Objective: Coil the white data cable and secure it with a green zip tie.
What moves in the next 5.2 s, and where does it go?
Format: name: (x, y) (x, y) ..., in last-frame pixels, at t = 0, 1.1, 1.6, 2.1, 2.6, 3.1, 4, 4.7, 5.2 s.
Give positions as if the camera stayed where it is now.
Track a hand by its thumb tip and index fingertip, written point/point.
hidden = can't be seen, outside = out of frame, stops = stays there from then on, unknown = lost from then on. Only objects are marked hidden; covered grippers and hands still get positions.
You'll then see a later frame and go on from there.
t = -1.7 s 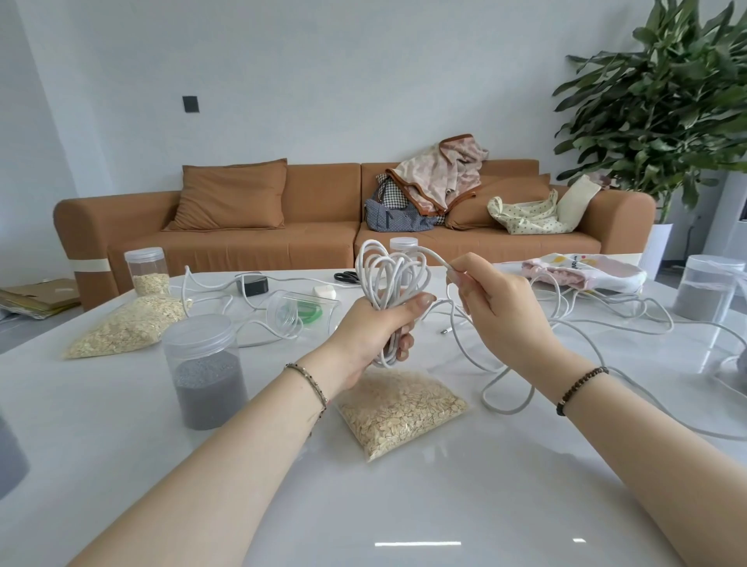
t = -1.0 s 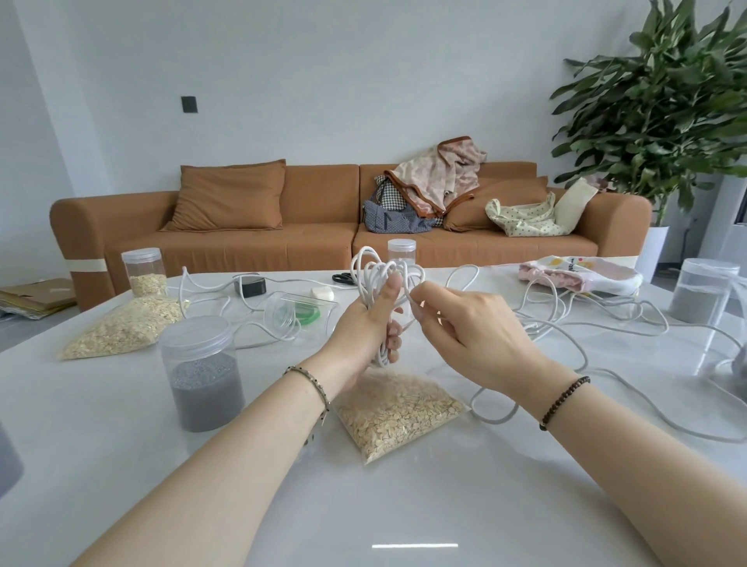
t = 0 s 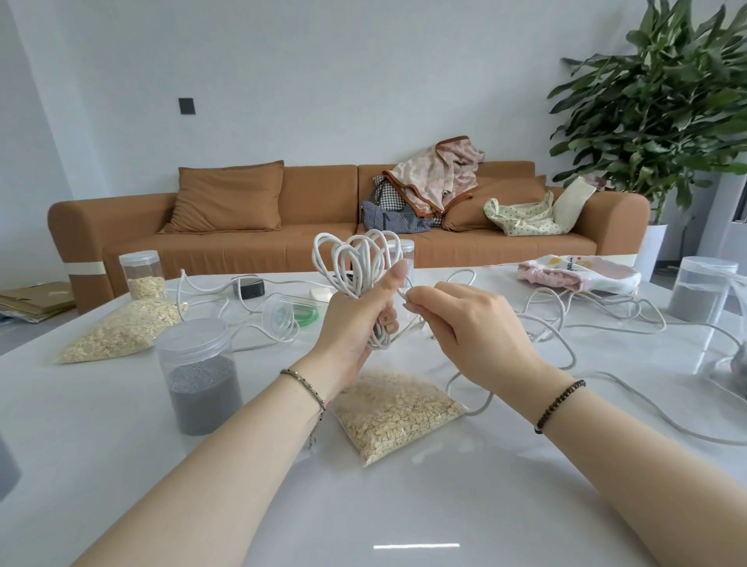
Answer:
white data cable: (363, 271) (274, 237) (333, 252) (322, 255) (328, 270) (336, 282) (382, 290) (335, 269) (357, 280)
left hand: (410, 269)/(392, 306) (304, 210)/(309, 246) (378, 255)/(369, 269) (359, 250)/(355, 274) (364, 254)/(363, 279) (332, 234)/(344, 267) (414, 286)/(422, 322) (364, 269)/(380, 280) (386, 282)/(395, 298)
right hand: (419, 295)/(417, 303) (423, 317)/(450, 336) (423, 313)/(428, 300) (411, 313)/(408, 323) (404, 317)/(402, 327) (421, 316)/(419, 326) (428, 307)/(448, 318) (435, 308)/(462, 321) (463, 274)/(469, 297)

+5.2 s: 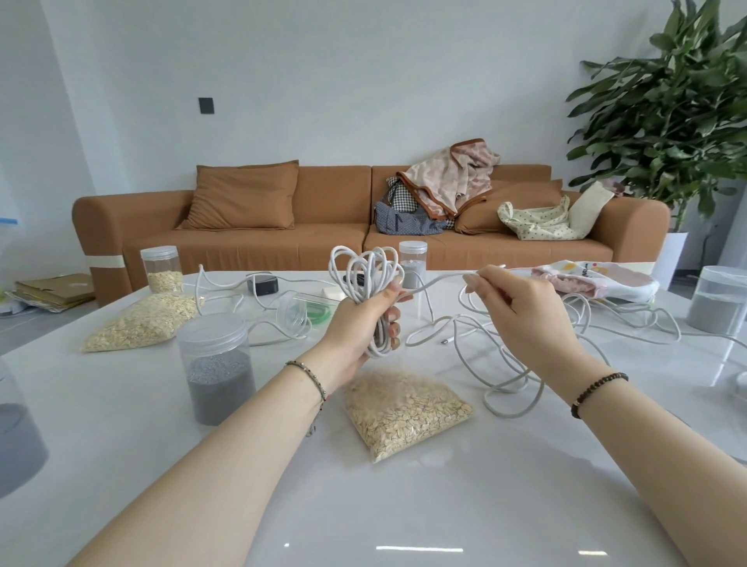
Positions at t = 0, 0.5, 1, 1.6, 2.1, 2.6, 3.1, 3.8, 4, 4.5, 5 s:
white data cable: (371, 281) (414, 302) (423, 312) (314, 255) (384, 275) (387, 282) (389, 283) (369, 270) (365, 270) (275, 276) (362, 263)
left hand: (400, 283)/(408, 299) (453, 314)/(436, 338) (457, 333)/(429, 349) (347, 251)/(351, 272) (426, 286)/(425, 297) (423, 275)/(405, 322) (421, 304)/(413, 323) (395, 282)/(398, 292) (405, 272)/(397, 286) (288, 237)/(311, 266) (390, 251)/(380, 286)
right hand: (476, 277)/(481, 300) (491, 266)/(489, 294) (489, 271)/(482, 289) (466, 290)/(477, 311) (473, 269)/(473, 281) (444, 287)/(438, 287) (425, 318)/(420, 327) (397, 341)/(404, 346) (398, 346)/(402, 347) (412, 331)/(413, 339) (448, 297)/(490, 322)

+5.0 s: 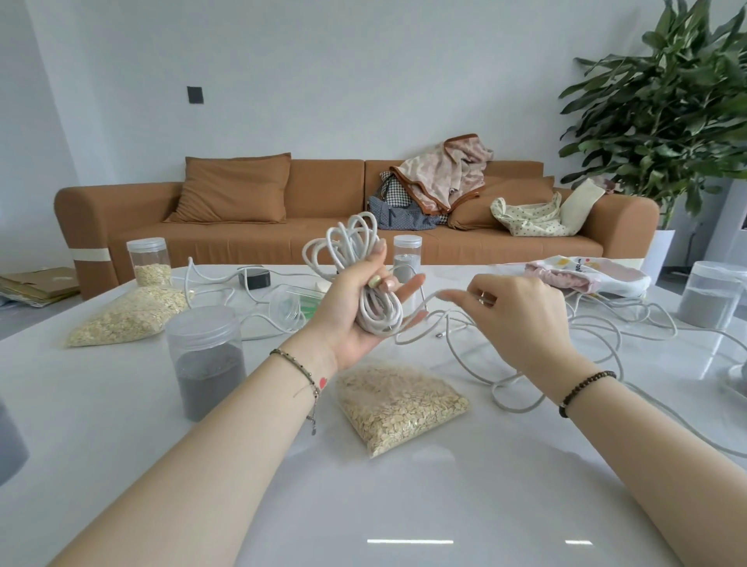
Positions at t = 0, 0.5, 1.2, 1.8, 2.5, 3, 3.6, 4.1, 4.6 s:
white data cable: (358, 255) (399, 292) (412, 292) (350, 246) (336, 241) (392, 272) (409, 285) (389, 283) (377, 278)
left hand: (387, 243)/(378, 278) (438, 294)/(442, 307) (449, 300)/(427, 326) (385, 240)/(372, 269) (370, 231)/(362, 266) (434, 276)/(430, 300) (446, 291)/(469, 323) (425, 286)/(412, 309) (406, 259)/(404, 302)
right hand: (446, 290)/(487, 315) (461, 280)/(481, 301) (461, 272)/(474, 297) (454, 287)/(465, 301) (470, 270)/(472, 270) (501, 240)/(475, 304) (522, 251)/(525, 265) (448, 275)/(449, 303) (440, 282)/(451, 315)

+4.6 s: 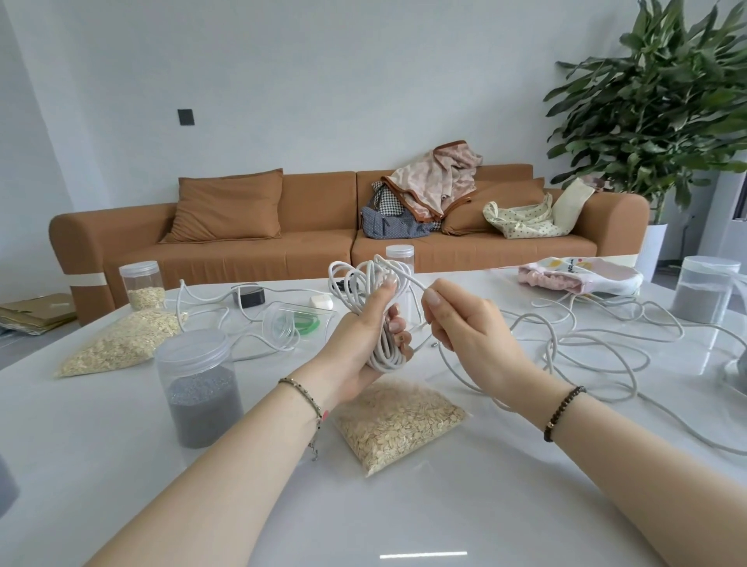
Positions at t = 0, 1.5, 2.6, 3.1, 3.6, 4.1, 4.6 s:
white data cable: (365, 292) (283, 265) (349, 267) (370, 285) (381, 292) (389, 294) (369, 283)
left hand: (394, 272)/(394, 315) (306, 236)/(321, 269) (373, 256)/(364, 295) (401, 279)/(401, 306) (414, 294)/(402, 323) (415, 297)/(426, 326) (397, 283)/(385, 312)
right hand: (428, 293)/(441, 326) (396, 340)/(407, 353) (420, 299)/(438, 311) (417, 311)/(434, 320) (421, 311)/(438, 305) (432, 297)/(452, 309) (454, 286)/(446, 295)

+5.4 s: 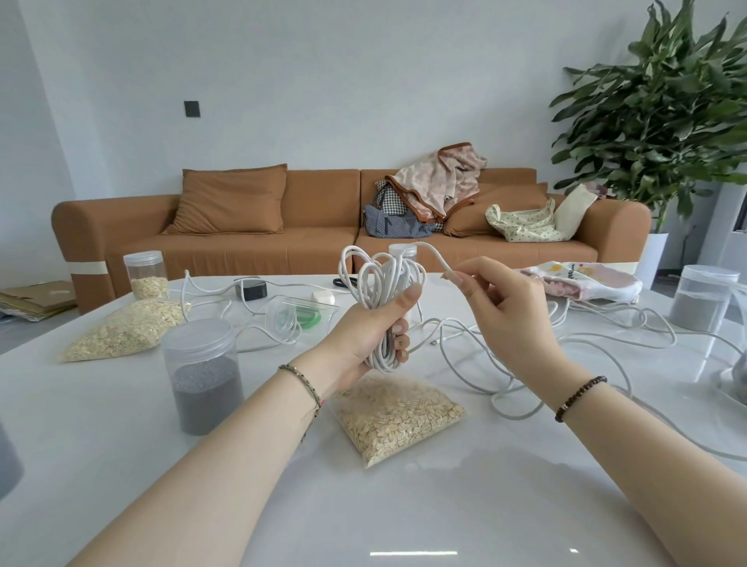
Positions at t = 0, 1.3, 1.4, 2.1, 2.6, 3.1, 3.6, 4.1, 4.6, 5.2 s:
white data cable: (382, 289) (344, 269) (341, 270) (276, 263) (375, 280) (392, 296) (393, 302) (337, 260) (355, 272) (392, 296)
left hand: (422, 286)/(409, 311) (378, 278)/(382, 288) (379, 279)/(382, 282) (302, 236)/(313, 249) (408, 283)/(412, 291) (423, 302)/(434, 318) (422, 314)/(423, 331) (371, 263)/(362, 278) (392, 277)/(398, 283) (433, 310)/(425, 315)
right hand: (456, 274)/(454, 282) (404, 322)/(409, 334) (402, 326)/(408, 336) (407, 336)/(418, 348) (427, 306)/(446, 317) (426, 306)/(448, 315) (429, 317)/(455, 319) (449, 291)/(467, 316) (462, 274)/(474, 311) (470, 267)/(461, 293)

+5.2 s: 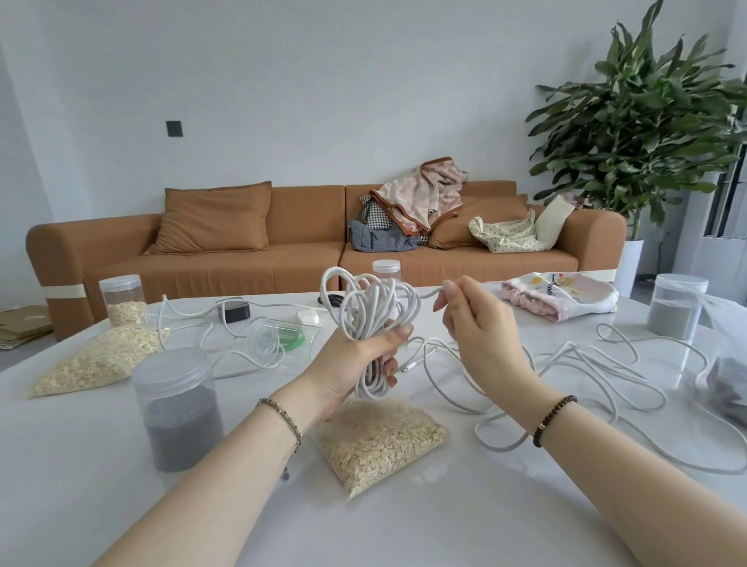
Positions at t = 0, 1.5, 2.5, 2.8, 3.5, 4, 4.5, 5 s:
white data cable: (372, 317) (350, 295) (288, 292) (282, 286) (343, 294) (330, 298) (359, 318) (381, 336)
left hand: (413, 330)/(406, 334) (381, 303)/(387, 316) (322, 271)/(334, 282) (313, 264)/(330, 275) (373, 287)/(376, 316) (368, 291)/(371, 305) (393, 324)/(397, 332) (408, 359)/(413, 378)
right hand: (449, 285)/(440, 312) (392, 327)/(394, 350) (377, 350)/(404, 373) (377, 358)/(386, 382) (383, 354)/(428, 368) (392, 345)/(457, 344) (400, 343)/(430, 345) (410, 352)/(468, 344)

